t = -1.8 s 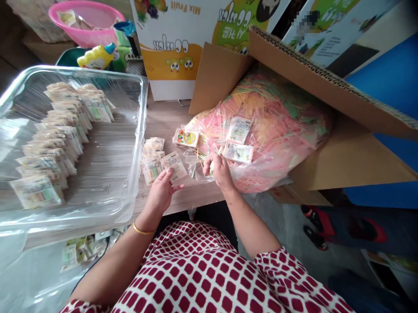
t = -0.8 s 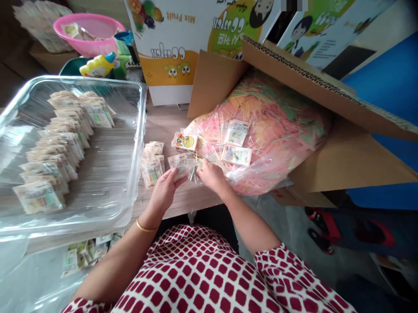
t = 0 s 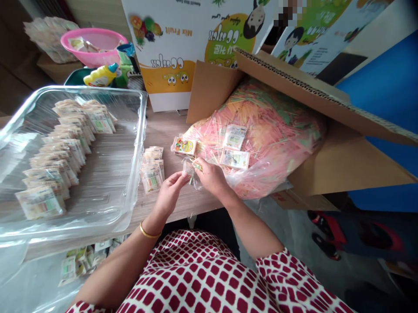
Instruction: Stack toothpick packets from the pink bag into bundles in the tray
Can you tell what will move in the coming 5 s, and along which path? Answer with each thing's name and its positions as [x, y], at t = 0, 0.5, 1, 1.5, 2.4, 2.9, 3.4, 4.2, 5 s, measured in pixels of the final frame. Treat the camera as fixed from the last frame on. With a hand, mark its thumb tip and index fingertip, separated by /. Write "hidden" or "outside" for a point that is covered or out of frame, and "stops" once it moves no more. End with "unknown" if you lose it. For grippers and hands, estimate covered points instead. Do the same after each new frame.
clear packet with banknote print: [187, 170] [191, 170] [194, 171] [198, 172] [199, 175] [199, 175] [198, 174] [196, 175] [169, 177]
small bunch of colored sticks: [197, 165] [204, 170] [224, 150] [215, 149] [211, 164] [208, 165] hidden hidden hidden
left hand: [188, 174]/[191, 174] [187, 176]/[187, 169] [191, 175]/[194, 173] [195, 177]/[199, 175] [197, 178]/[202, 176] [193, 176]/[199, 173] [198, 180]/[201, 178] [195, 184]/[199, 177] [164, 193]/[161, 187]
right hand: [195, 168]/[193, 165] [209, 173]/[201, 168] [220, 141]/[210, 150] [224, 135]/[211, 142] [210, 156]/[202, 169] [202, 160]/[188, 162] [201, 159]/[191, 162] [214, 148]/[210, 144] [173, 170]/[172, 172]

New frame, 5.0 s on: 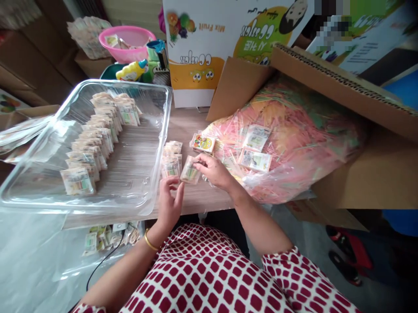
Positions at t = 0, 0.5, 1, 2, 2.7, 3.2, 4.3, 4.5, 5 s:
clear packet with banknote print: [191, 170] [173, 173] stops
clear packet with banknote print: hidden hidden hidden [248, 149] [193, 181] [200, 169] [202, 170] [201, 170] [199, 166]
left hand: [183, 185]/[179, 180] [189, 196]/[188, 183] [185, 197]/[184, 184] [203, 178]/[206, 170] [193, 181]/[195, 177] [203, 167]/[206, 163] [209, 178]/[210, 168] [208, 177]/[208, 168] [201, 165]/[200, 164]
right hand: [193, 164]/[192, 166] [225, 150]/[223, 154] [212, 144]/[211, 138] [255, 147]/[254, 160] [220, 158]/[220, 159] [219, 160]/[219, 157] [221, 164]/[218, 161] [220, 162]/[218, 160] [223, 148]/[219, 148]

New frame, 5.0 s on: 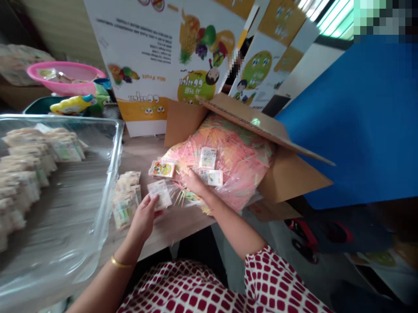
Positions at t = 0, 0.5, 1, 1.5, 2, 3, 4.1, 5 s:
clear packet with banknote print: [159, 195] [164, 194] [167, 196] [172, 196] [175, 196] [174, 193] [171, 197] hidden
small bunch of colored sticks: [182, 174] [182, 175] [173, 189] [185, 178] [182, 181] [177, 188] hidden hidden
left hand: [161, 193]/[161, 192] [163, 195]/[168, 195] [164, 197]/[169, 194] [169, 199]/[173, 197] [172, 199]/[177, 195] [169, 193]/[175, 190] [171, 203]/[173, 197] [144, 242]/[139, 228]
right hand: [181, 172]/[178, 172] [175, 177]/[173, 181] [170, 192]/[171, 191] [185, 168]/[181, 186] unknown

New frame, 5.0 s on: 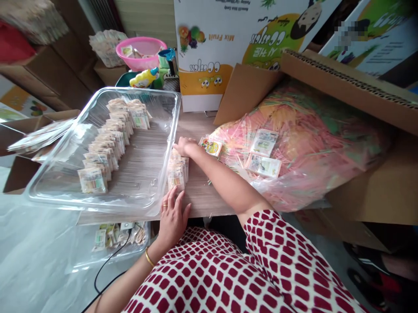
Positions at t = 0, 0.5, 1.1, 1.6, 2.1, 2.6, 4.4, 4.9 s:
stack of filled packets: [177, 169] [175, 172] [187, 185] [188, 185] [187, 183] [186, 182] [131, 121] [128, 121]
left hand: [188, 205]/[185, 193] [188, 204]/[186, 193] [195, 197]/[178, 174] [196, 194]/[182, 176] [193, 191]/[183, 174] [188, 190]/[185, 173] unknown
right hand: [171, 146]/[178, 147] [172, 179]/[170, 159] [184, 191]/[181, 170] [199, 178]/[193, 167] [184, 202]/[180, 169] [189, 192]/[180, 171] [130, 127]/[127, 116] [121, 116]/[123, 103]

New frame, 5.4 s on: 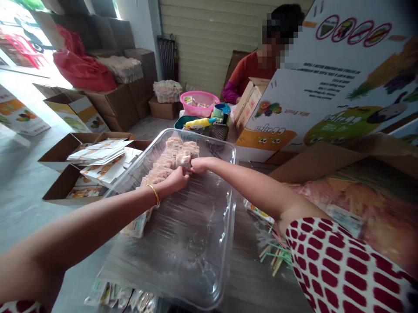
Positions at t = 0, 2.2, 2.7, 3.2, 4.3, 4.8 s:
stack of filled packets: [186, 162] [182, 172] stops
left hand: [187, 175]/[189, 174] outside outside [267, 265]/[269, 246] [265, 255]/[259, 251] [258, 255]/[256, 253]
right hand: [189, 175]/[193, 175] [309, 272]/[301, 275] [282, 231]/[273, 226] [290, 266]/[275, 252] [290, 243]/[285, 239] [285, 257]/[285, 252]

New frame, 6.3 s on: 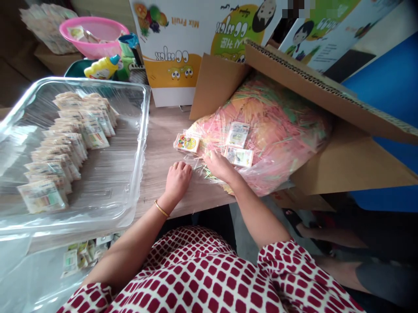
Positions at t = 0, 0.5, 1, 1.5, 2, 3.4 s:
small bunch of colored sticks: [205, 155] [200, 160] [198, 156] hidden hidden [199, 171]
left hand: [191, 170]/[190, 172] [193, 172]/[194, 169] [194, 183]/[193, 169] [193, 184]/[193, 170] [194, 187]/[195, 175] [184, 179]/[192, 179]
right hand: [206, 158]/[203, 156] [198, 157]/[195, 159] [201, 159]/[200, 156] [277, 135]/[269, 139] [246, 130]/[250, 121] [193, 170]/[194, 173]

